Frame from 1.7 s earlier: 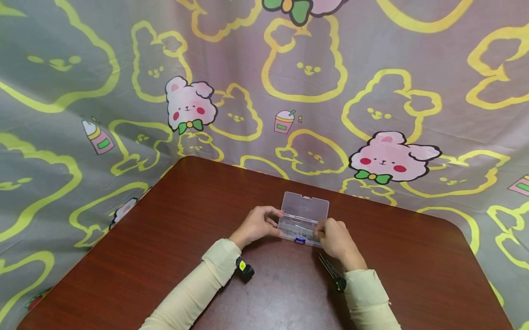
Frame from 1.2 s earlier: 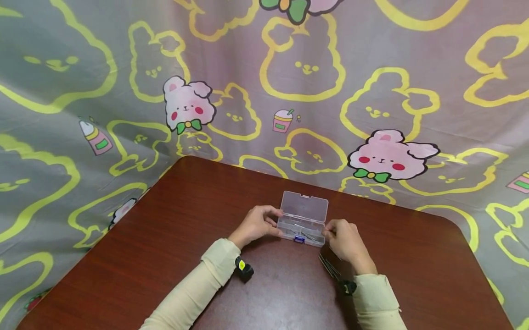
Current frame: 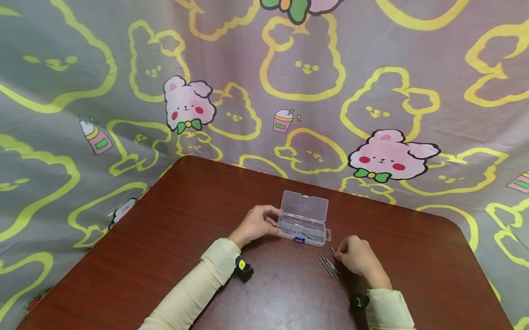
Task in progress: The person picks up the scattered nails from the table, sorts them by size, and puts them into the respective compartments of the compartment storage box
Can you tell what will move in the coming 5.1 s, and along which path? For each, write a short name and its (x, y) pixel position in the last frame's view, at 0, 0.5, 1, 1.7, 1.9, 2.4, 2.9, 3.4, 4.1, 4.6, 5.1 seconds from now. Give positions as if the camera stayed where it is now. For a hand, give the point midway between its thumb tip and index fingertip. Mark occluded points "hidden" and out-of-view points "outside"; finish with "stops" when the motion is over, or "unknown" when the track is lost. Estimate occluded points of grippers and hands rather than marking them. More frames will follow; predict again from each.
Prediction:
long silver nail: (334, 251) (335, 249) (338, 235) (317, 229) (310, 228) (305, 232) hidden hidden hidden hidden hidden
right hand: (337, 258) (342, 259) (344, 241) (324, 234) (319, 233) (311, 234) (315, 232) (327, 240) (333, 265) (335, 270) (337, 267)

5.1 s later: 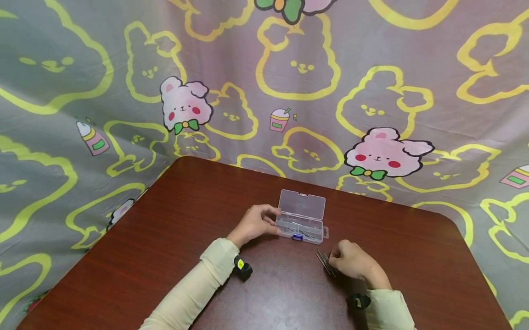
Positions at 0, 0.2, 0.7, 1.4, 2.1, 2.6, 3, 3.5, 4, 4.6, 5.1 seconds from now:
long silver nail: (329, 258) (329, 254) (325, 240) (315, 232) (302, 227) (303, 229) hidden hidden hidden hidden hidden
right hand: (334, 265) (332, 258) (329, 245) (322, 236) (308, 230) (311, 228) (317, 234) (325, 247) (331, 268) (333, 275) (336, 264)

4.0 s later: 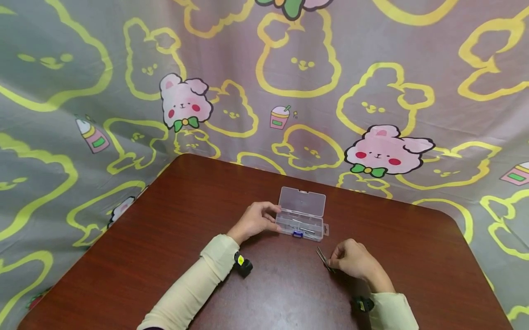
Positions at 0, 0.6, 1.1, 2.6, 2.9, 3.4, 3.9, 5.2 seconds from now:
long silver nail: (326, 258) (328, 261) (332, 251) (318, 224) (310, 223) (305, 226) hidden hidden
right hand: (331, 266) (333, 272) (336, 261) (324, 231) (318, 229) (316, 228) (320, 230) (325, 264)

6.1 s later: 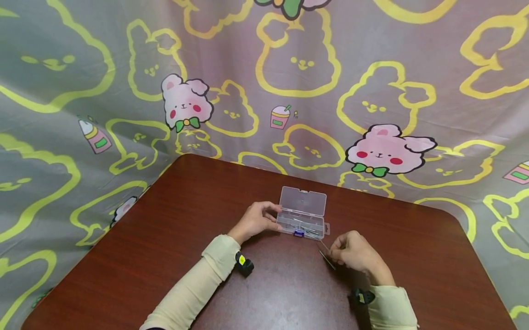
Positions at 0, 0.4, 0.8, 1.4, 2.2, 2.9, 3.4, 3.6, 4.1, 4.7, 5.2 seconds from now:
long silver nail: (326, 247) (324, 239) (321, 229) (315, 219) (311, 218) (308, 223) hidden hidden hidden hidden hidden
right hand: (332, 256) (331, 244) (328, 235) (323, 224) (319, 221) (316, 220) (323, 228) (324, 233) (329, 250) (330, 263) (333, 265)

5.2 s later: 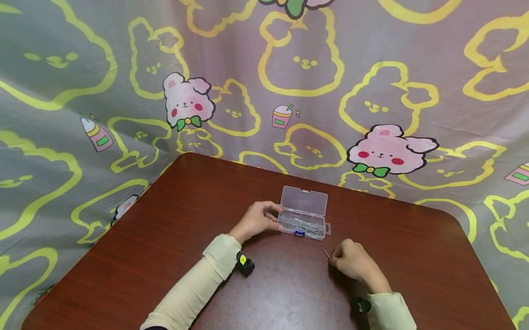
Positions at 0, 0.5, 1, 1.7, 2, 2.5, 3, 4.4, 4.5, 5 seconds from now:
long silver nail: (328, 256) (329, 248) (325, 239) (318, 229) (313, 225) (308, 221) (304, 223) hidden hidden hidden
right hand: (334, 264) (335, 258) (336, 246) (327, 232) (323, 228) (314, 222) (311, 221) (331, 251) (332, 256) (333, 267)

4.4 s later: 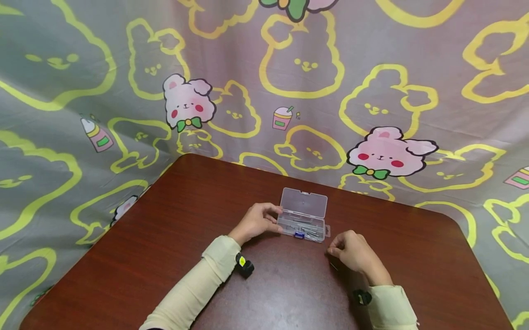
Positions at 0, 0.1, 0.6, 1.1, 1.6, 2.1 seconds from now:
short nail: (334, 267) (334, 267) (332, 266) (330, 260) (313, 231) (295, 220)
right hand: (331, 253) (332, 257) (333, 269) (336, 263) (316, 233) (297, 222)

